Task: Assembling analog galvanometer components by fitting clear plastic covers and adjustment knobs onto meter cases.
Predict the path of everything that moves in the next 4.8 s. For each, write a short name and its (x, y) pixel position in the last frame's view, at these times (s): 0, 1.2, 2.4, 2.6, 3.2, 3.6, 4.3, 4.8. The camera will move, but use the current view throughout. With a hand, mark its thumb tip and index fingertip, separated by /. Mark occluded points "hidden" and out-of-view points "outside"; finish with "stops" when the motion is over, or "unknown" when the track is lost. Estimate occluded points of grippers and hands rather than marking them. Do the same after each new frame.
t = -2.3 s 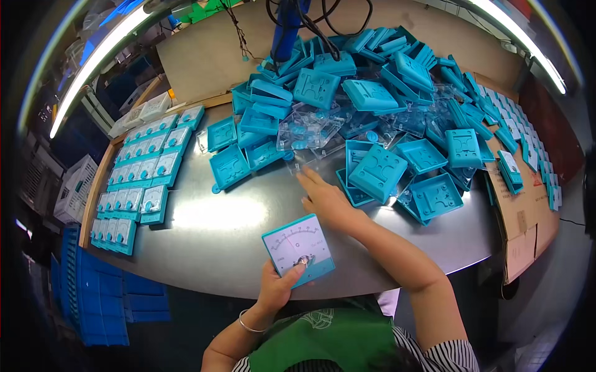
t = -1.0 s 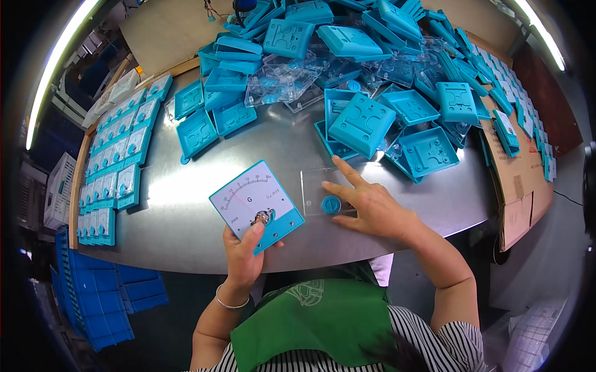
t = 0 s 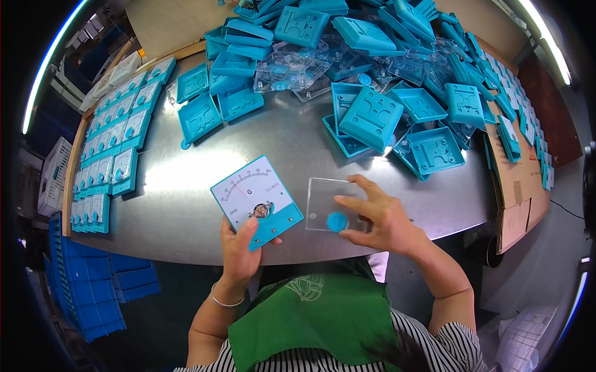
teal galvanometer with white dial: (256, 202) (319, 230) (314, 238) (315, 240) (324, 242) (321, 240) (294, 192) (282, 219)
clear cover with teal knob: (333, 205) (314, 219) (313, 230) (313, 231) (324, 233) (321, 231) (282, 197) (258, 214)
left hand: (250, 219)/(255, 201) (278, 221)/(313, 218) (305, 256)/(318, 233) (303, 255)/(319, 235) (310, 257)/(323, 237) (310, 256)/(322, 236) (314, 230)/(260, 167) (274, 237)/(251, 176)
right hand: (346, 234)/(341, 200) (334, 240)/(324, 207) (326, 259)/(323, 250) (326, 261)/(325, 253) (328, 265)/(329, 254) (328, 265)/(328, 255) (317, 238)/(321, 208) (372, 163)/(375, 103)

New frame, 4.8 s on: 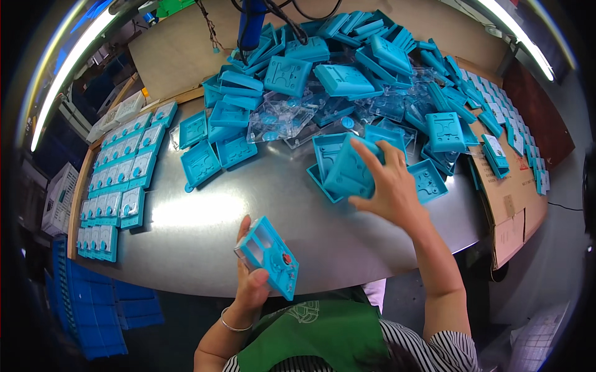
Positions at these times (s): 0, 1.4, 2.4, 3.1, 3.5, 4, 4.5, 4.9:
teal galvanometer with white dial: (271, 257) (258, 268) (196, 259) (127, 241) stops
clear cover with teal knob: (251, 253) (249, 268) (192, 262) (125, 237) stops
teal plastic back case: (354, 167) (285, 263) (208, 249) (133, 247) stops
teal plastic back case: (200, 163) (200, 163) (200, 163) (200, 163) (208, 174) (243, 207) (258, 188) (258, 188)
teal plastic back case: (193, 129) (193, 129) (193, 129) (193, 129) (194, 137) (223, 162) (245, 148) (239, 151)
left hand: (267, 272)/(248, 219) (294, 304)/(264, 246) (226, 273)/(198, 242) (167, 172)/(154, 153) (195, 156)/(192, 150) (226, 195)/(218, 175) (240, 185)/(234, 166) (229, 228)/(226, 211)
right hand: (356, 202)/(354, 147) (298, 304)/(298, 234) (286, 271)/(275, 234) (331, 257)/(323, 233) (359, 246)/(355, 225) (406, 192)/(409, 176) (492, 165)/(495, 163) (499, 155)/(502, 153)

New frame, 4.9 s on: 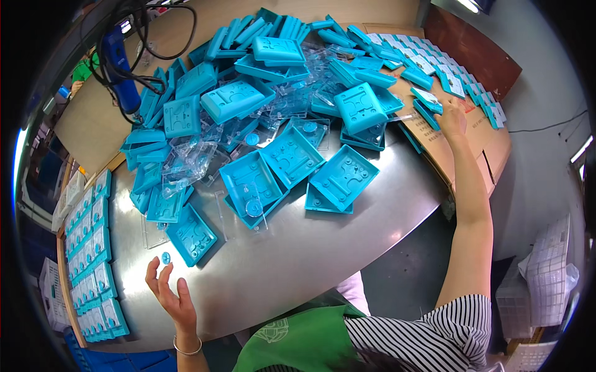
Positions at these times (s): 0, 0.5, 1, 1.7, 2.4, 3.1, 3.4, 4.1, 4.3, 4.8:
teal galvanometer with white dial: (428, 100) (269, 186) (234, 292) (258, 296) (245, 291) (221, 292) (234, 290) (223, 290) stops
clear cover with teal knob: (243, 210) (243, 210) (243, 210) (243, 210) (243, 210) (288, 255) (289, 257) (274, 256) (273, 256) (284, 245)
small black screwdriver: hidden hidden (245, 293) (249, 308) (271, 275) (342, 277) hidden hidden hidden hidden
left hand: (180, 279)/(171, 265) (238, 290)/(247, 261) (237, 299)/(249, 280) (267, 304)/(269, 287) (266, 308)/(260, 292) (235, 302)/(234, 283) (244, 302)/(244, 284) (232, 303)/(234, 288) (231, 304)/(232, 287) (227, 304)/(229, 288)
right hand: (440, 110)/(443, 106) (341, 204)/(338, 204) (242, 240)/(230, 232) (258, 270)/(245, 266) (260, 223)/(250, 209) (309, 242)/(306, 241) (319, 254)/(309, 231) (294, 277)/(281, 247) (296, 276)/(278, 248) (301, 270)/(293, 239)

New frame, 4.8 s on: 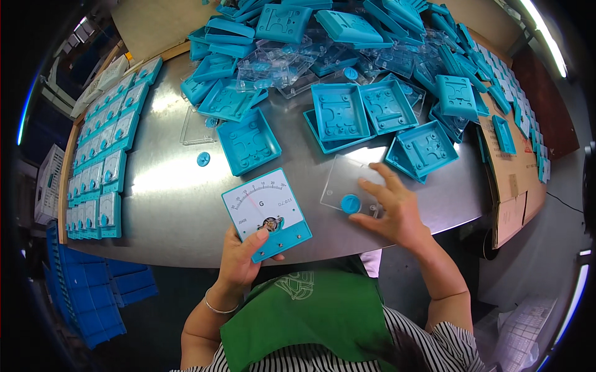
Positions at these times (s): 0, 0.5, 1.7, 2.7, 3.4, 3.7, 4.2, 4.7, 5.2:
teal galvanometer with white dial: (266, 214) (317, 229) (313, 232) (326, 246) (314, 235) (308, 216) (226, 237) (243, 239) (250, 229)
clear cover with teal knob: (351, 186) (320, 210) (314, 224) (328, 239) (315, 226) (299, 218) (206, 231) (223, 232) (241, 231)
teal plastic back case: (249, 141) (249, 141) (249, 141) (249, 141) (249, 141) (249, 141) (258, 152) (303, 203) (280, 230)
small black screwdriver: hidden hidden hidden hidden (368, 266) (361, 235) (347, 181) (337, 209) (324, 241)
left hand: (264, 232)/(267, 215) (274, 214)/(311, 214) (306, 253)/(311, 227) (310, 269)/(321, 247) (306, 257)/(312, 232) (297, 249)/(243, 188) (229, 262)/(198, 193) (245, 266)/(225, 184) (284, 271)/(248, 199)
right hand: (354, 219)/(360, 183) (336, 240)/(329, 200) (339, 249)/(336, 214) (331, 262)/(325, 255) (347, 245)/(336, 238) (326, 250)/(337, 239) (282, 177)/(285, 167) (330, 221)/(323, 183) (302, 279)/(295, 209)

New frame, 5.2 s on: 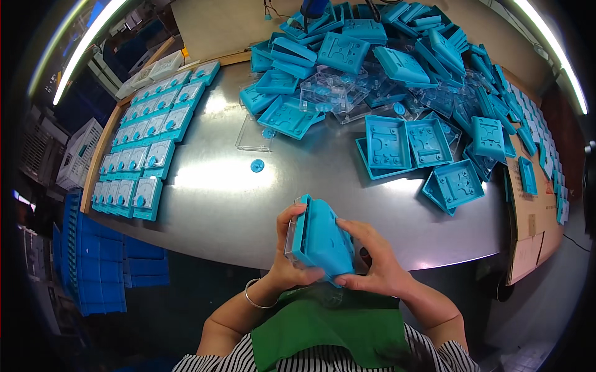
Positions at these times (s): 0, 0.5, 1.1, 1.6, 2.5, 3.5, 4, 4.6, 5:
teal galvanometer with white dial: (302, 234) (312, 222) (230, 89) (224, 79) stops
clear cover with teal knob: (293, 234) (305, 226) (231, 84) (223, 76) stops
teal plastic back case: (329, 239) (324, 217) (237, 99) (226, 87) stops
teal galvanometer with white dial: hidden hidden hidden hidden (512, 103) (348, 224) (348, 235) (325, 248) (320, 244)
clear cover with teal knob: (255, 134) (255, 134) (255, 134) (255, 134) (255, 134) (255, 134) (255, 134) (257, 135) (282, 148)
small black screwdriver: (364, 255) (361, 247) (362, 204) (512, 169) hidden (381, 221) (369, 229) (340, 207) (329, 198)
left hand: (323, 277)/(301, 208) (325, 261)/(317, 201) (223, 113)/(231, 90) (208, 100)/(215, 74) (326, 228)/(331, 210) (345, 235)/(352, 220) (346, 251)/(351, 231) (315, 270)/(319, 251) (312, 269)/(318, 246)
right hand: (338, 286)/(342, 223) (332, 266)/(331, 209) (336, 187)/(320, 169) (511, 182)/(508, 176) (518, 117)/(518, 118) (413, 169)/(408, 147) (391, 186)/(381, 164) (263, 154)/(257, 150) (283, 155)/(289, 157)

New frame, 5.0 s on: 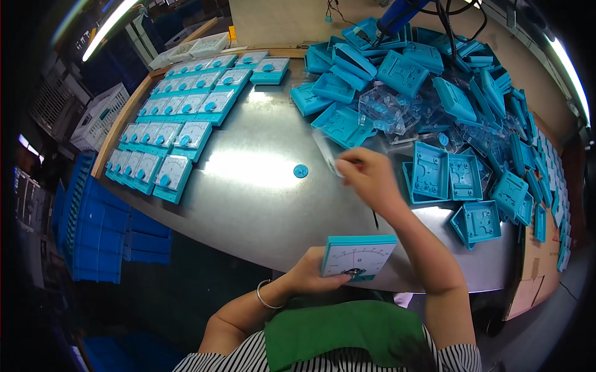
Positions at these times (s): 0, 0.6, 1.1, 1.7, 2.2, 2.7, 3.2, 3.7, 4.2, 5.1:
teal galvanometer with white dial: (357, 259) (322, 216) (315, 218) (318, 221) (373, 254) (376, 256) (377, 264) (381, 271) stops
clear cover with teal knob: (335, 156) (372, 223) (372, 222) (394, 237) (385, 238) (381, 243) (379, 257) (383, 264) stops
left hand: (345, 282)/(354, 260) (320, 235)/(322, 215) (313, 234)/(315, 217) (316, 236)/(318, 219) (342, 234)/(371, 238) (342, 237)/(373, 245) (374, 282)/(378, 259) (378, 293)/(383, 269) (380, 303)/(385, 272) (378, 292)/(386, 267)
right hand: (339, 165)/(341, 167) (376, 251)/(381, 220) (373, 250)/(381, 219) (396, 264)/(404, 233) (393, 267)/(398, 232) (388, 270)/(389, 236) (385, 285)/(390, 251) (386, 293)/(395, 261) (384, 294)/(394, 265) (388, 282)/(383, 272)

